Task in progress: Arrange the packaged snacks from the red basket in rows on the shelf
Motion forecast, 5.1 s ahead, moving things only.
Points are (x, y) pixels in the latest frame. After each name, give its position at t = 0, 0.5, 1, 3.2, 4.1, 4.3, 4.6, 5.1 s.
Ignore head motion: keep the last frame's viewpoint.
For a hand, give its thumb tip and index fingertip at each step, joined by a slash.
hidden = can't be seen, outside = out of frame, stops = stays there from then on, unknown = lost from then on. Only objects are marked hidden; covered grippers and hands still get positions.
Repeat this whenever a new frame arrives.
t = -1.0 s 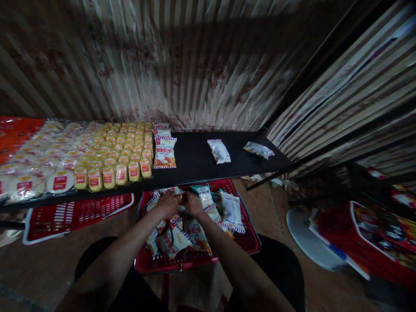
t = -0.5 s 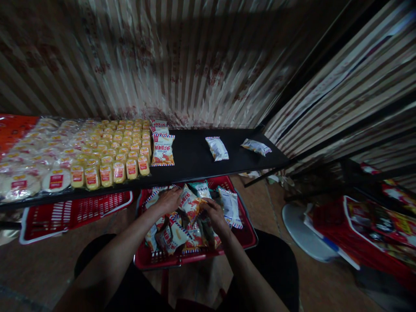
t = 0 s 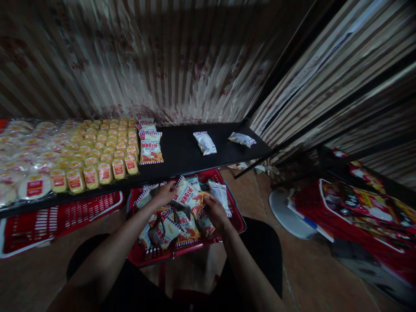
white and orange snack packet with striped ends: (189, 196) (187, 194) (191, 196) (188, 204) (186, 207) (188, 205) (198, 197) (197, 195)
right hand: (203, 197)/(202, 194) (199, 198)/(198, 194) (204, 211)/(196, 202) (201, 239)/(191, 232) (202, 226)/(195, 215) (207, 222)/(201, 212) (212, 212)/(207, 219) (206, 210)/(204, 208)

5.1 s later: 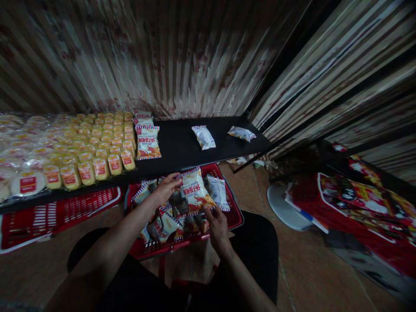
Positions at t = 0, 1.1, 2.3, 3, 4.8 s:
white and orange snack packet with striped ends: (196, 190) (182, 188) (167, 173) (157, 152) (151, 145)
left hand: (183, 180)/(181, 176) (182, 180)/(178, 175) (159, 160)/(160, 162) (153, 159)/(146, 147) (151, 159)/(147, 146)
right hand: (204, 205)/(203, 202) (188, 191)/(187, 183) (172, 171)/(170, 173) (161, 153)/(162, 157) (161, 143)/(159, 140)

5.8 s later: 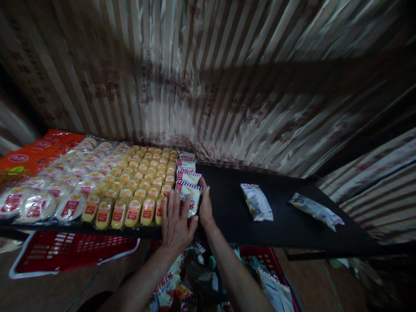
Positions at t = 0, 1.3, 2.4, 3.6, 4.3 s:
white and orange snack packet with striped ends: (188, 199) (188, 201) (184, 202) (187, 200) (183, 206)
left hand: (194, 216)/(189, 196) (193, 212)/(188, 193) (194, 213)/(187, 193) (192, 216)/(189, 197) (202, 242)/(213, 223)

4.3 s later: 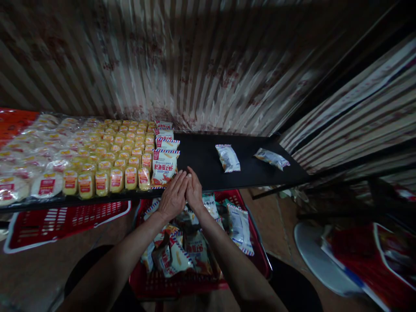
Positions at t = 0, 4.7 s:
left hand: (183, 192)/(190, 175) (186, 221)/(190, 221)
right hand: (189, 175)/(187, 167) (204, 269)/(194, 254)

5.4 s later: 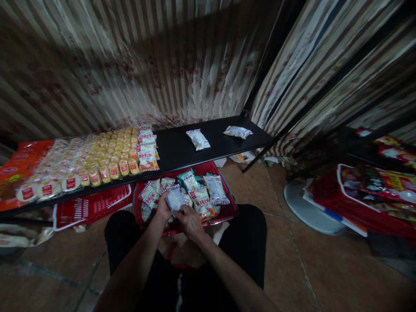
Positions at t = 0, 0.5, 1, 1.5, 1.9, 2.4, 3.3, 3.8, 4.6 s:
white and orange snack packet with striped ends: (176, 199) (177, 201) (178, 201) (178, 203) (179, 203) (177, 201) (177, 198) (178, 192) (187, 188)
left hand: (170, 192)/(175, 190) (169, 193)/(172, 189) (168, 193)/(171, 190) (169, 192)/(172, 190) (169, 192)/(172, 190) (168, 192)/(172, 190) (167, 191)/(172, 188) (165, 183)/(175, 183) (185, 188)/(183, 188)
right hand: (179, 216)/(173, 216) (185, 217)/(179, 214) (191, 212)/(187, 208) (193, 206)/(191, 204) (195, 206)/(193, 201) (191, 212)/(185, 203) (182, 218)/(185, 199) (186, 206)/(188, 194) (196, 195)/(191, 195)

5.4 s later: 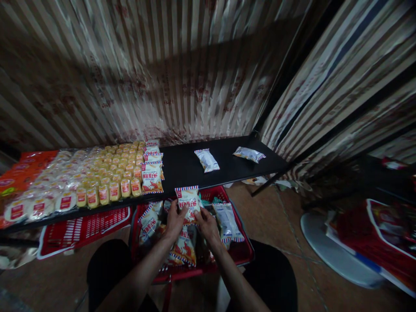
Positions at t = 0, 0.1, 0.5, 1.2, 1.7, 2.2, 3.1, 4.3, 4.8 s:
white and orange snack packet with striped ends: (188, 205) (188, 201) (187, 189) (183, 171) (181, 164) (178, 155) (172, 146) stops
left hand: (186, 207)/(182, 201) (185, 202)/(181, 198) (181, 191)/(177, 185) (180, 185)/(177, 173) (180, 180)/(175, 170) (178, 168)/(174, 161) (174, 154)/(170, 151) (171, 151)/(169, 149) (171, 150)/(168, 149)
right hand: (196, 211)/(193, 208) (195, 206)/(192, 205) (194, 194)/(192, 193) (190, 175)/(188, 175) (187, 167)/(185, 168) (184, 158)/(182, 158) (177, 149)/(176, 150) (174, 149)/(175, 145) (174, 149)/(175, 145)

